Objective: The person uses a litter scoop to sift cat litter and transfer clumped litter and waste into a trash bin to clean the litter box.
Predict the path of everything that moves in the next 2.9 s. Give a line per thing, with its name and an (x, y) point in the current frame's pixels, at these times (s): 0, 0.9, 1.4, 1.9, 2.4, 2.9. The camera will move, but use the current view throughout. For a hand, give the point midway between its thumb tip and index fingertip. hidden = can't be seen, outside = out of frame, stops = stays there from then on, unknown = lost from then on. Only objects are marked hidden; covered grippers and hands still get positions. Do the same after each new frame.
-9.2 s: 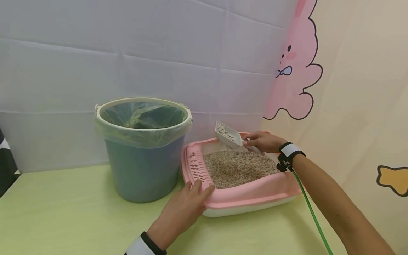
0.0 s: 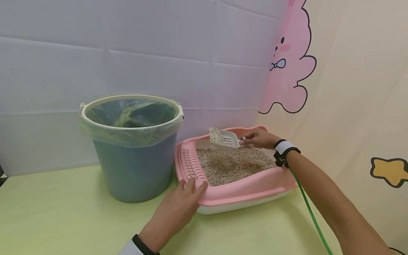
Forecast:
white slotted litter scoop: (228, 140) (219, 122) (218, 125) (237, 149) (255, 149) (247, 142)
right hand: (233, 143) (220, 127) (221, 131) (242, 146) (259, 144) (255, 144)

